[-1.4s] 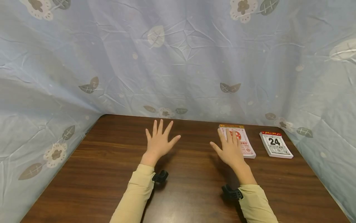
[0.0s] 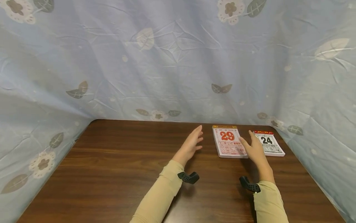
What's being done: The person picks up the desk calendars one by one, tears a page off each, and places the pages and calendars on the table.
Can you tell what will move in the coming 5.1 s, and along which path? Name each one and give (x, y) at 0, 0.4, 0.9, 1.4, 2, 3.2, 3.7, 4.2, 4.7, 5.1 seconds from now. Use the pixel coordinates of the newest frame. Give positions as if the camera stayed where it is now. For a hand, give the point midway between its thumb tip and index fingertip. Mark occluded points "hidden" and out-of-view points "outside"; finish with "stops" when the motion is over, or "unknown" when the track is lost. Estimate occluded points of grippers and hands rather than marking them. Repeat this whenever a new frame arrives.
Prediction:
large tear-off calendar with gold binding: (229, 141) (229, 141) (229, 141) (230, 141) (230, 141) (229, 135) (227, 132) (224, 130) (216, 130) (208, 131)
calendar page with red 29: (229, 142) (229, 142) (229, 142) (230, 142) (230, 142) (230, 136) (228, 133) (224, 132) (216, 132) (208, 132)
left hand: (200, 126) (207, 128) (214, 130) (215, 131) (214, 131) (213, 130) (211, 128) (209, 129) (201, 129) (193, 129)
right hand: (244, 134) (245, 135) (243, 138) (243, 139) (242, 142) (242, 137) (239, 134) (237, 133) (229, 132) (221, 133)

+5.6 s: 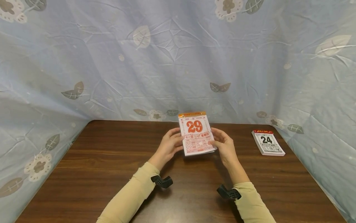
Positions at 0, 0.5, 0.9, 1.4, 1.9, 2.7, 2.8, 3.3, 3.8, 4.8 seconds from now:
large tear-off calendar with gold binding: (196, 133) (190, 133) (188, 132) (185, 133) stops
calendar page with red 29: (197, 134) (191, 134) (188, 134) (185, 135) stops
left hand: (182, 132) (176, 132) (174, 131) (172, 131) (171, 128) (172, 130) stops
right hand: (210, 135) (205, 136) (201, 135) (200, 137) (201, 137) (199, 134) (196, 135) (181, 150) stops

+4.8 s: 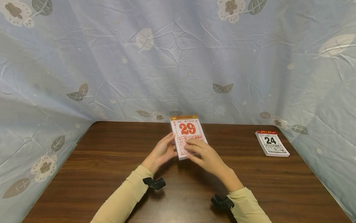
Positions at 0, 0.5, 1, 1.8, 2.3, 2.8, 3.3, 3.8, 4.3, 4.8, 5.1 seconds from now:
large tear-off calendar with gold binding: (189, 137) (189, 137) (190, 138) (190, 139) (190, 139) (191, 140) (193, 142) stops
calendar page with red 29: (189, 137) (190, 137) (190, 137) (190, 136) (191, 136) (196, 134) (201, 136) (202, 136) (204, 136) (207, 136) (207, 137)
right hand: (186, 152) (187, 151) (189, 151) (191, 147) (192, 146) (205, 137) (211, 136) (213, 137) (215, 136) (218, 135) (219, 135)

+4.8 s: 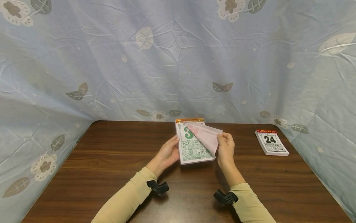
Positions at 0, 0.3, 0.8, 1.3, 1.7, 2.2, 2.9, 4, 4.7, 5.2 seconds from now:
large tear-off calendar with gold binding: (194, 141) (194, 141) (194, 140) (194, 140) (193, 140) (193, 139) hidden hidden (182, 134) (168, 127)
calendar page with red 29: (206, 136) (207, 136) (212, 134) (214, 133) (216, 133) (215, 133) (216, 132) (234, 128) (230, 128) (222, 127)
right hand: (218, 134) (218, 134) (224, 133) (228, 132) (231, 132) (224, 130) (227, 130) (250, 127) (246, 125) (237, 125)

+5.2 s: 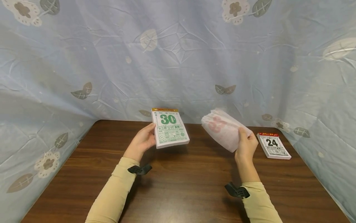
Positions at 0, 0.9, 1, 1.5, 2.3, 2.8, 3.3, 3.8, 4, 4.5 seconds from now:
large tear-off calendar with gold binding: (170, 128) (150, 134) (149, 134) (147, 137) (142, 140) stops
calendar page with red 29: (224, 129) (204, 130) (202, 130) (195, 128) (184, 127) (177, 136) (176, 144) (177, 145) (177, 144) (175, 142)
left hand: (157, 122) (140, 127) (139, 127) (140, 129) (127, 126) stops
right hand: (239, 127) (216, 127) (213, 126) (205, 121) (190, 121) (174, 139) (171, 154) (168, 161) (166, 159) (164, 154)

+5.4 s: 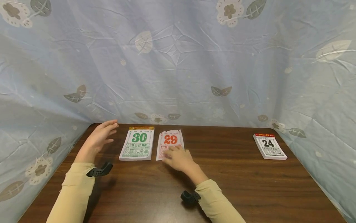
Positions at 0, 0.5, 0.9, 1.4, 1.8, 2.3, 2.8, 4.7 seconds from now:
left hand: (118, 121) (123, 119) (136, 118) (159, 121) (178, 125) (201, 126) (219, 127) (248, 135)
right hand: (163, 155) (173, 148) (191, 142) (219, 139) (245, 137) (270, 138) (280, 141) unknown

